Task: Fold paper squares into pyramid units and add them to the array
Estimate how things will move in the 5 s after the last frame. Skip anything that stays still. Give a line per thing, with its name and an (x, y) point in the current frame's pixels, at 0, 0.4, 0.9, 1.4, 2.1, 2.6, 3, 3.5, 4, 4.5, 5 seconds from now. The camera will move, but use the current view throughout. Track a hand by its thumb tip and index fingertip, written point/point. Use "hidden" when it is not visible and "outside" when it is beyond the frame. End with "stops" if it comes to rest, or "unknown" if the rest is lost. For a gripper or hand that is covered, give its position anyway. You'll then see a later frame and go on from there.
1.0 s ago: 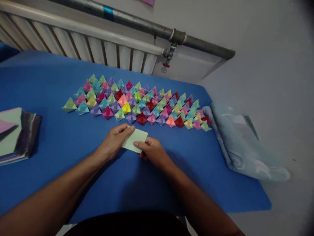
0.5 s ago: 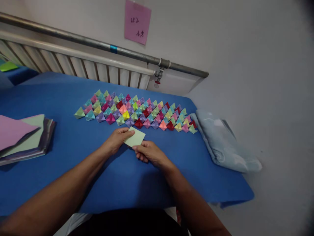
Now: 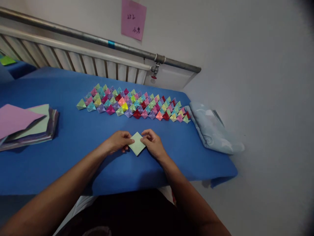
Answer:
light green folded paper: (137, 144) (133, 148) stops
left hand: (137, 140)/(132, 141) (127, 145)/(128, 142) (126, 151)/(130, 149) (127, 152)/(130, 148) (127, 148)/(128, 148) (127, 145)/(125, 146) (127, 143)/(124, 146) (129, 147)/(137, 147) (122, 148)/(130, 147) (127, 148)/(129, 148) (128, 149)/(129, 147)
right hand: (141, 139)/(141, 136) (138, 144)/(133, 144) (140, 149)/(134, 145) (138, 155)/(134, 147) (139, 149)/(136, 147) (141, 145)/(141, 148) (141, 144)/(142, 148) (141, 145)/(141, 146) (142, 148)/(135, 146) (135, 154)/(133, 148) (134, 154)/(132, 147)

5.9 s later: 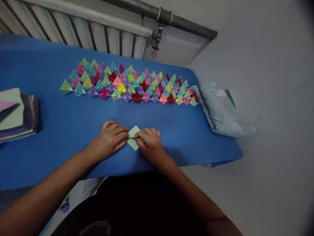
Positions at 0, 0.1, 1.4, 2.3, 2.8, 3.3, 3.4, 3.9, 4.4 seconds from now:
left hand: (127, 137)/(129, 138) (128, 136)/(128, 137) (129, 132)/(126, 135) (128, 136)/(133, 135) (126, 142)/(137, 139) (120, 148)/(129, 140) (121, 145)/(128, 140) (129, 132)/(134, 127) (132, 134)/(133, 129)
right hand: (137, 137)/(134, 138) (136, 137)/(134, 137) (136, 135)/(132, 135) (135, 134)/(133, 129) (136, 134)/(134, 127) (138, 135)/(134, 126) (138, 135)/(134, 127) (145, 133)/(139, 124) (148, 132)/(143, 126)

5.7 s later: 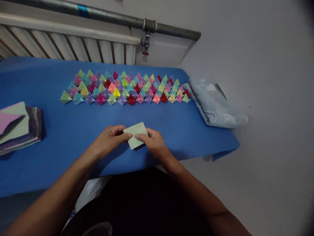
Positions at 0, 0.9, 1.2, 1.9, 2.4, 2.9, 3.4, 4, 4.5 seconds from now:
light green folded paper: (136, 135) (133, 139) (133, 142) (134, 138) stops
left hand: (134, 134)/(130, 138) (129, 138)/(130, 141) (126, 145)/(131, 146) (127, 138)/(124, 140) (128, 137)/(123, 140) (129, 141)/(134, 140) (124, 146)/(133, 142) (129, 144)/(132, 141) (128, 143)/(131, 140)
right hand: (135, 135)/(133, 133) (135, 136)/(133, 138) (138, 147)/(134, 145) (140, 142)/(142, 145) (140, 141)/(143, 145) (142, 141)/(138, 142) (135, 152)/(133, 140) stops

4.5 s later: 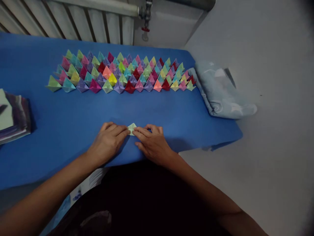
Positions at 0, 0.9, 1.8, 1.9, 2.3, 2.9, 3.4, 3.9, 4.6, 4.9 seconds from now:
light green folded paper: (132, 129) (136, 130) (130, 112) (125, 97) (115, 96) (114, 96) (116, 100) (116, 96) (116, 102) (115, 105)
left hand: (126, 136)/(130, 132) (131, 132)/(131, 131) (123, 110)/(123, 117) (121, 100)/(120, 109) (119, 93)/(122, 94) (116, 99)/(117, 99) (113, 98)/(115, 97) (112, 94)/(113, 91) (115, 92)/(114, 95) (115, 93)/(114, 100)
right hand: (135, 142)/(132, 132) (141, 135)/(137, 131) (149, 117)/(144, 115) (144, 106)/(140, 105) (124, 87)/(121, 89) (115, 96)/(115, 93) (123, 98)/(116, 96) (124, 95)/(118, 93) (119, 96)/(122, 92) (119, 99)/(119, 95)

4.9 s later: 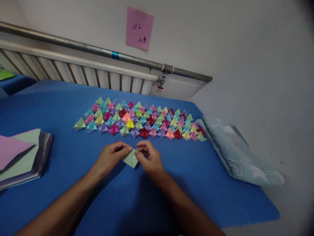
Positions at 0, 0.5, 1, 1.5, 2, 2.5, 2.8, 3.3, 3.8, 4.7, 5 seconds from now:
light green folded paper: (132, 158) (128, 152) (128, 151) (138, 167) (146, 184) (142, 194) (140, 191) (136, 194) stops
left hand: (134, 147)/(131, 152) (128, 142)/(124, 147) (127, 141)/(122, 146) (140, 157)/(134, 161) (137, 186)/(145, 178) (135, 200)/(141, 189) (133, 200)/(142, 188) (129, 204)/(135, 195) (130, 201)/(134, 194) (131, 189)/(128, 191) (131, 187)/(127, 190)
right hand: (135, 152)/(136, 147) (127, 156)/(129, 160) (127, 156)/(132, 161) (138, 173)/(142, 180) (147, 191)/(150, 200) (147, 199)/(148, 209) (147, 198)/(140, 191) (143, 199)/(138, 191) (142, 196)/(138, 191) (141, 187)/(140, 188) (141, 186)/(140, 188)

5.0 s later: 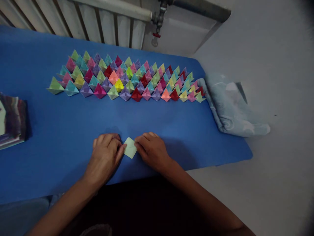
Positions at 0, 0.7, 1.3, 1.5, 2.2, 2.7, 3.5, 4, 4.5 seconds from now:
light green folded paper: (130, 147) (130, 148) (129, 149) (127, 152) (134, 141) (133, 142) (131, 147) (133, 146) (134, 146)
left hand: (125, 144)/(122, 147) (114, 149)/(126, 145) (127, 142)/(132, 140) (125, 145)/(128, 144) (134, 145)/(125, 136) (128, 142)/(129, 143) (125, 154)/(131, 149) (126, 149)/(135, 148) (128, 151)/(134, 148)
right hand: (135, 143)/(135, 145) (136, 142)/(136, 144) (140, 142)/(139, 141) (141, 142)/(139, 140) (133, 148)/(133, 144) (137, 143)/(134, 144) (138, 150)/(130, 148) (140, 150)/(132, 146) (140, 149)/(137, 148)

